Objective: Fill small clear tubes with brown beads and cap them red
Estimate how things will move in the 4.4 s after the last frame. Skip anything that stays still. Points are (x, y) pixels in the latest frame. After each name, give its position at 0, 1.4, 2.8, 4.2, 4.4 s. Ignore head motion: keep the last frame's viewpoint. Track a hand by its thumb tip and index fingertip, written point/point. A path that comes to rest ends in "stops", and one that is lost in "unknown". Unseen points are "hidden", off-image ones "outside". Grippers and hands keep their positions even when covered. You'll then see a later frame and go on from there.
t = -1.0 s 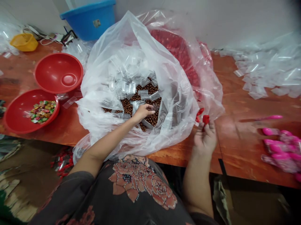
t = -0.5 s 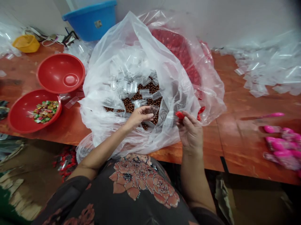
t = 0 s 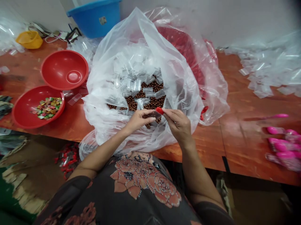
clear bead tube: (153, 115) (150, 122) (149, 118) (149, 121) (147, 121)
red cap: (159, 111) (153, 113) (152, 112) (152, 114) (149, 114)
left hand: (157, 119)/(159, 112) (145, 102)/(161, 110) stops
right hand: (165, 116)/(160, 109) (159, 108)/(157, 104) (157, 108)/(155, 106) (151, 118)/(154, 103) (140, 129)/(147, 108)

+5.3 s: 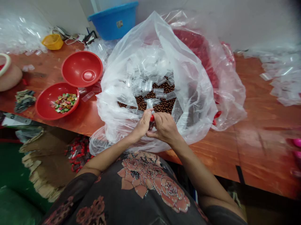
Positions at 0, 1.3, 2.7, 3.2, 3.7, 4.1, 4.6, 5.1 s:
clear bead tube: (152, 124) (154, 122) (96, 116) stops
clear bead tube: (161, 95) (161, 95) (161, 90) (163, 111) (167, 106) (167, 105) (168, 107) (165, 110)
red cap: hidden hidden hidden hidden (226, 113) (238, 114) (191, 108) (173, 110)
left hand: (149, 110)/(153, 109) (160, 124)/(156, 107) (158, 99)/(163, 97) (161, 112)/(160, 112) (167, 109)/(168, 107) (169, 109)/(166, 105) (168, 113)/(166, 107) (169, 115)/(169, 110)

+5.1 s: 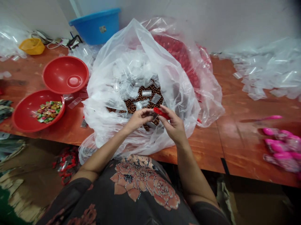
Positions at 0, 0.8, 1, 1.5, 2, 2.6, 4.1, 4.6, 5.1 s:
clear bead tube: (150, 114) (151, 120) (152, 121) (149, 121) (150, 123) (148, 126) (71, 112) (77, 119) (77, 119)
red cap: (160, 112) (156, 112) (156, 113) (151, 115) (152, 115) (150, 118) hidden (81, 115) (81, 115)
clear bead tube: (156, 99) (156, 99) (156, 99) (156, 99) (156, 99) (156, 99) (156, 99) (156, 99) (150, 114)
left hand: (156, 118)/(156, 112) (159, 125)/(161, 122) (156, 124)/(159, 120) (153, 126)/(156, 124) (154, 126)/(156, 122) (146, 114)/(155, 121) (76, 107)/(75, 110) (150, 98)/(151, 96) (154, 112)/(151, 111)
right hand: (160, 117)/(160, 105) (158, 122)/(159, 107) (161, 122)/(159, 109) (158, 127)/(153, 115) (147, 136)/(154, 113) (149, 132)/(152, 117) unknown

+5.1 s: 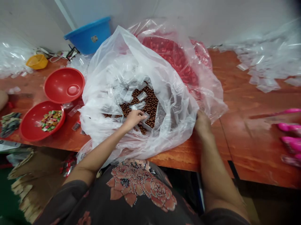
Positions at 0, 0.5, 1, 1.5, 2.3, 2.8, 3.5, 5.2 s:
clear bead tube: (145, 117) (151, 109) (151, 109) (144, 113) (142, 120) (143, 123) (141, 132) (78, 128)
red cap: hidden (210, 123) (212, 123) (179, 114) (149, 119) (148, 120) (145, 127) (79, 123)
left hand: (149, 115)/(146, 114) (156, 112)/(153, 108) (154, 111)/(150, 107) (148, 117)/(149, 109) (146, 126)/(150, 117) (148, 127)/(153, 119) (138, 114)/(149, 117) (91, 102)/(94, 97)
right hand: (190, 114)/(190, 113) (208, 120)/(210, 121) (206, 125)/(214, 121) (174, 118)/(176, 107) (155, 123)/(147, 112) (150, 125)/(148, 114) (144, 134)/(148, 121) unknown

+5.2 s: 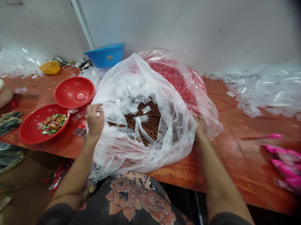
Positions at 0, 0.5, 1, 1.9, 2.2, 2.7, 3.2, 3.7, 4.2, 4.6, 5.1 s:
clear bead tube: (146, 109) (149, 115) (153, 124) (150, 122) (153, 125) (152, 131) (154, 134) (153, 135) (151, 142) (151, 142) (147, 143)
red cap: hidden hidden hidden (197, 139) (172, 126) (159, 128) (161, 131) (159, 132) (152, 136) (155, 134) (148, 136)
left hand: (103, 110)/(106, 105) (149, 118)/(151, 112) (153, 123)/(154, 122) (155, 125)/(153, 119) (157, 129)/(158, 123) (156, 135)/(159, 128) (159, 138)/(162, 132) (158, 139)/(160, 132) (151, 129)/(156, 131) (150, 126)/(158, 130) (148, 128)/(152, 136)

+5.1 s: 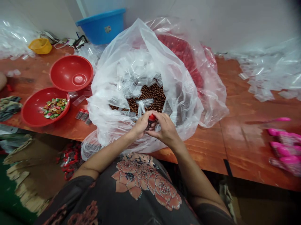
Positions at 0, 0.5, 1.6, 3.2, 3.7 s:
clear bead tube: (151, 124) (101, 118) hidden hidden hidden
red cap: (152, 117) (104, 113) hidden hidden hidden
left hand: (152, 109)/(156, 117) (96, 111)/(106, 111) (89, 112)/(92, 107) (162, 100)/(156, 94) (159, 103)/(156, 98)
right hand: (147, 129)/(150, 112) (142, 133)/(142, 117) unknown

